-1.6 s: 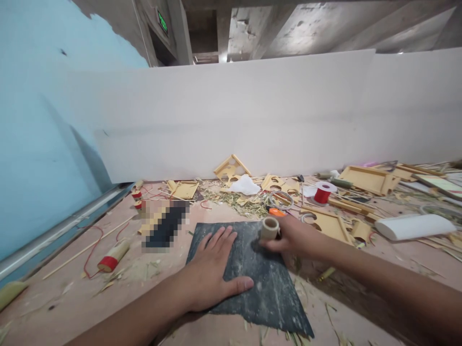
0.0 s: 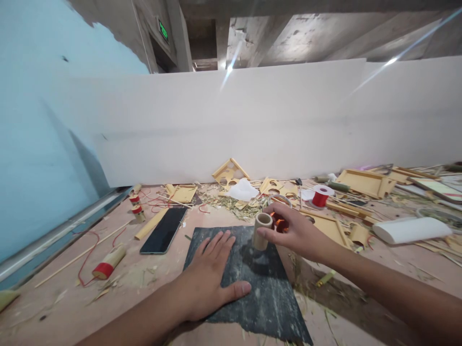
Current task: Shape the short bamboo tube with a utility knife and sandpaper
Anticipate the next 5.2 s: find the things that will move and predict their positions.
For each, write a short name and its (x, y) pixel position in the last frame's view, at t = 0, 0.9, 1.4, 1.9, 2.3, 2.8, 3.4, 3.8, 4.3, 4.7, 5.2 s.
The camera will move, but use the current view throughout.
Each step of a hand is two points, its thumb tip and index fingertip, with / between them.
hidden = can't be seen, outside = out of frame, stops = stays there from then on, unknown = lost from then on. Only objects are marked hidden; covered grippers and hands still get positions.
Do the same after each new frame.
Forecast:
short bamboo tube: (262, 232) (259, 253) (264, 247) (268, 230) (262, 261) (271, 222) (273, 212) (263, 246) (269, 227) (265, 235) (262, 234)
right hand: (258, 230)/(264, 225) (257, 266)/(263, 256) (261, 261)/(266, 253) (262, 259)/(267, 253) (263, 265)/(266, 254) (264, 239)/(273, 234) (271, 203)/(279, 234) (260, 264)/(265, 254) (263, 246)/(268, 241) (265, 243)/(260, 234) (264, 247)/(264, 241)

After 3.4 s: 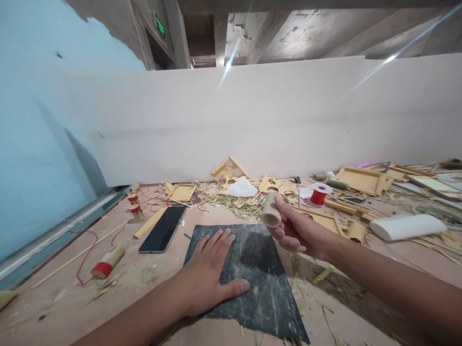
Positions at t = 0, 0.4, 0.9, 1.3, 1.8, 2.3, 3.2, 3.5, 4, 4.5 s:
short bamboo tube: (272, 210) (262, 244) (267, 225) (263, 233) (261, 232) (257, 232) (264, 227) (261, 238) (266, 225) (263, 227)
right hand: (269, 201)/(278, 232) (259, 261)/(264, 252) (262, 244)/(267, 239) (263, 241)/(259, 232) (263, 245)/(263, 239) (259, 235)/(275, 233) (264, 248)/(264, 243) (262, 256)/(266, 250) (263, 238)/(268, 236) (260, 245)/(265, 242)

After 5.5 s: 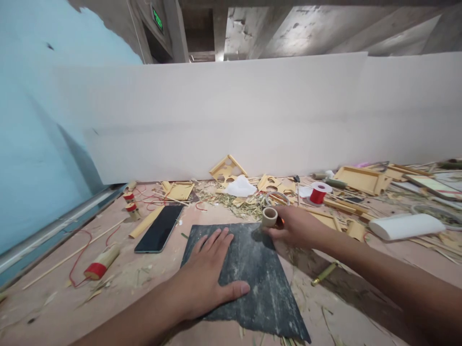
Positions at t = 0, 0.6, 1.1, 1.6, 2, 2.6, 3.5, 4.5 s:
short bamboo tube: (269, 218) (267, 220) (261, 234) (259, 254) (257, 254) (253, 250) (250, 244) (249, 244)
left hand: (248, 287)/(232, 237) (249, 288)/(234, 237) (250, 287)/(237, 218) (238, 269)/(253, 237) (245, 272)/(249, 237) (240, 275)/(241, 222) (246, 273)/(239, 218) (241, 266)/(241, 218)
right hand: (266, 237)/(272, 234) (266, 207)/(279, 242) (254, 235)/(269, 248) (252, 275)/(270, 268) (251, 288)/(250, 245) (255, 288)/(248, 226) (262, 308)/(259, 200) (254, 275)/(248, 217)

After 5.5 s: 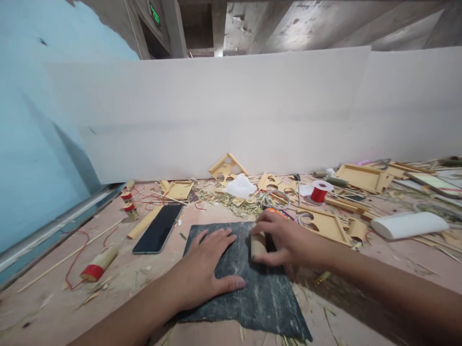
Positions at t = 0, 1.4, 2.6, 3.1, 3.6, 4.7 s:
short bamboo tube: (258, 245) (260, 247) (261, 242) (259, 267) (264, 245) (262, 251)
left hand: (243, 286)/(239, 241) (251, 314)/(240, 240) (254, 315)/(240, 241) (255, 313)/(240, 241) (255, 309)/(241, 239) unknown
right hand: (257, 270)/(248, 244) (256, 282)/(248, 250) (259, 281)/(248, 247) (262, 284)/(249, 255) (262, 275)/(252, 249) (262, 276)/(250, 252)

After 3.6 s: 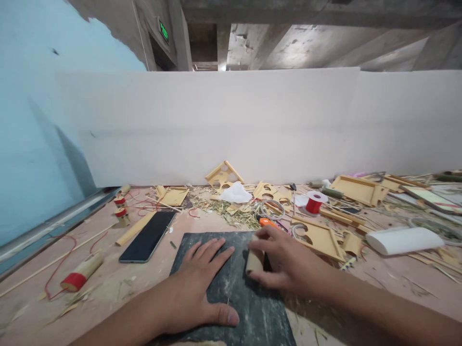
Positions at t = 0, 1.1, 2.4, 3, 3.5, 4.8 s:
short bamboo tube: (256, 259) (253, 265) (250, 282) (257, 251) (264, 234) (253, 264)
right hand: (252, 292)/(243, 263) (251, 293)/(241, 266) (249, 303)/(236, 277) (252, 276)/(244, 258) (269, 213)/(252, 233) (252, 304)/(240, 264)

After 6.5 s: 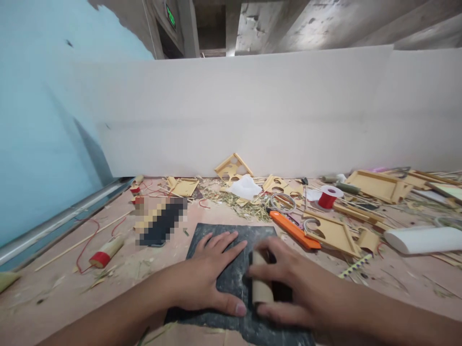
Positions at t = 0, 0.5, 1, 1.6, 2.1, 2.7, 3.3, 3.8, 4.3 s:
short bamboo tube: (261, 279) (263, 248) (264, 248) (260, 278) (257, 279) (272, 225) (282, 238) (276, 236) (267, 257)
right hand: (261, 286)/(251, 264) (261, 284)/(249, 255) (262, 286)/(250, 259) (261, 293)/(247, 262) (258, 288)/(248, 262) (283, 201)/(258, 223) (273, 218)/(266, 244) (272, 216)/(274, 257) (262, 279)/(262, 231)

